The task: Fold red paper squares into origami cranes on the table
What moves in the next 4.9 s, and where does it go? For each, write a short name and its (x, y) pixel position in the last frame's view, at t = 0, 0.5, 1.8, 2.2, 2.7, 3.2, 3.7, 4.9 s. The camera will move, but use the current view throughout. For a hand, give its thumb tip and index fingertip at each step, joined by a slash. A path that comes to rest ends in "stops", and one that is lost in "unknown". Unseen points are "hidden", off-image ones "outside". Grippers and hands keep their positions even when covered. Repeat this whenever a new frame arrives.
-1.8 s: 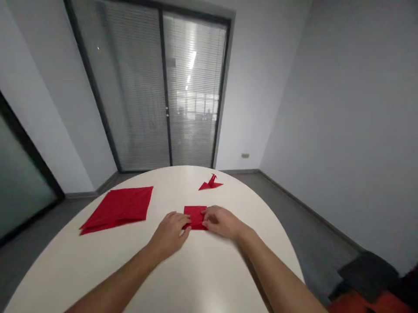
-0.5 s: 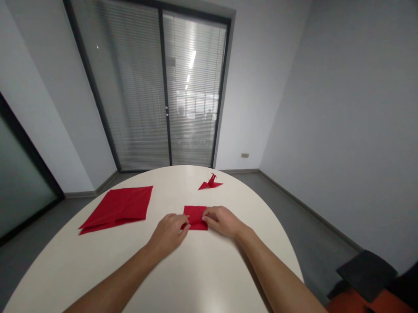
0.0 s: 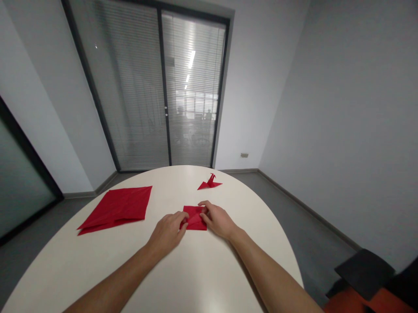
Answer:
right hand: (202, 215)/(199, 207) (201, 216)/(199, 218) (194, 235)/(192, 210) (197, 230)/(192, 221) (203, 221)/(197, 221) (199, 223)/(196, 224) (200, 219)/(200, 222) (199, 226)/(195, 229)

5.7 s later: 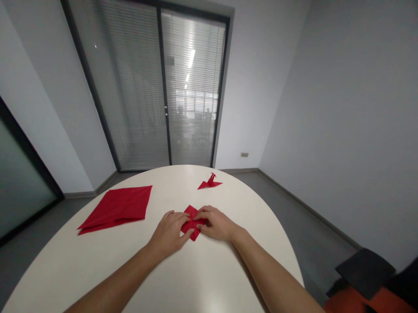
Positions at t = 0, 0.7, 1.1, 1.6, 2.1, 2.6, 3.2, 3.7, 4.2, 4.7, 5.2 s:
left hand: (190, 229)/(192, 222) (188, 233)/(192, 223) (190, 233)/(194, 220) (188, 231)/(194, 214) (189, 225)/(191, 211) (184, 226)/(190, 212) (183, 223)/(187, 222) (183, 217)/(184, 217) (182, 216)/(181, 217) (183, 213)/(184, 215) (183, 213)/(183, 210)
right hand: (198, 227)/(192, 222) (195, 243)/(191, 216) (194, 238)/(190, 215) (198, 223)/(193, 210) (197, 222)/(198, 217) (205, 223)/(200, 219) (203, 216)/(202, 215) (201, 216)/(201, 215) (198, 216)/(201, 215) (197, 217)/(197, 213) (197, 217)/(197, 214)

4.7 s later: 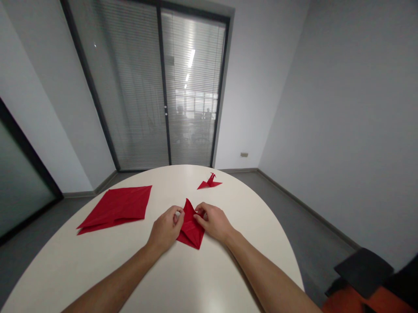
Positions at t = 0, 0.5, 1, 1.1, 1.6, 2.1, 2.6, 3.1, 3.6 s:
right hand: (197, 217)/(196, 213) (197, 217)/(196, 214) (199, 209)/(192, 201) (199, 210)/(193, 205) (200, 208)/(196, 207) (197, 209)/(193, 205) (194, 212)/(194, 202) (191, 230)/(191, 200) (192, 232)/(188, 212)

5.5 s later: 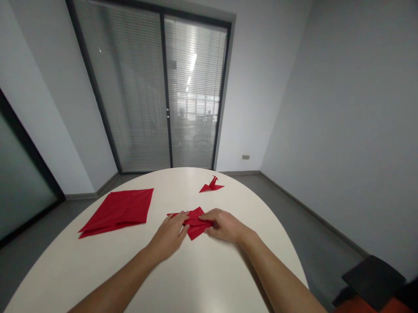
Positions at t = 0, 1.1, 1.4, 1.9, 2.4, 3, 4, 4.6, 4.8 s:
left hand: (187, 225)/(192, 217) (185, 220)/(190, 218) (182, 214)/(183, 215) (181, 212)/(181, 210) (189, 228)/(194, 220) (193, 231)/(192, 210) (193, 234)/(193, 222) (186, 225)/(189, 226) (184, 223)/(187, 225)
right hand: (208, 228)/(198, 224) (203, 223)/(200, 220) (201, 216)/(200, 219) (200, 213)/(198, 214) (207, 212)/(206, 214) (202, 210)/(197, 207) (205, 227)/(197, 222) (196, 223)/(197, 226) (198, 220)/(194, 221)

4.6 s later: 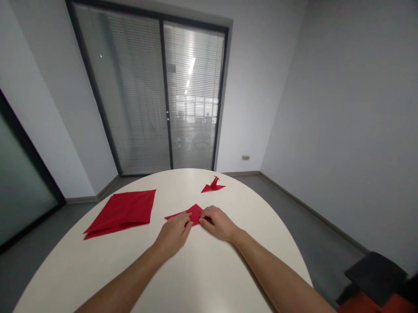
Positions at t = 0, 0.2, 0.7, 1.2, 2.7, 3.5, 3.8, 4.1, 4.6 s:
left hand: (190, 222)/(193, 224) (188, 220)/(191, 223) (188, 221)/(195, 217) (189, 221)/(195, 217) (189, 224)/(192, 212) (187, 223)/(193, 213) (188, 224)/(196, 220) (190, 222)/(196, 216) (192, 228)/(198, 225)
right hand: (201, 220)/(201, 223) (202, 218)/(198, 218) (204, 218)/(196, 219) (202, 221)/(195, 218) (202, 218)/(194, 216) (206, 216)/(195, 216) (202, 215)/(196, 212) (201, 216)/(196, 208) (200, 218)/(197, 215)

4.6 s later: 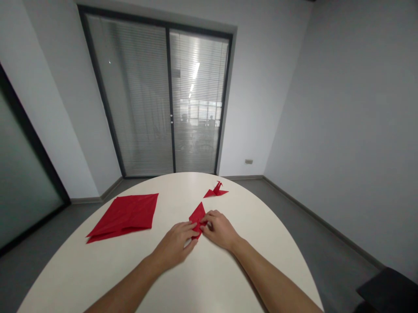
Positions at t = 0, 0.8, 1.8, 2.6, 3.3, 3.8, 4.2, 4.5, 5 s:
partly folded red origami paper: (198, 221) (197, 221) (196, 221) (196, 226) (197, 228) (198, 228) (200, 234) stops
left hand: (195, 239)/(201, 235) (193, 237)/(202, 228) (193, 237)/(201, 226) (195, 236)/(199, 221) (187, 235)/(197, 219) (188, 227)/(191, 227) (189, 225)/(188, 227) stops
right hand: (203, 227)/(200, 225) (198, 239)/(198, 222) (198, 244)/(199, 218) (200, 239)/(198, 220) (210, 231)/(204, 225) (210, 225)/(208, 223) (206, 221)/(207, 222) stops

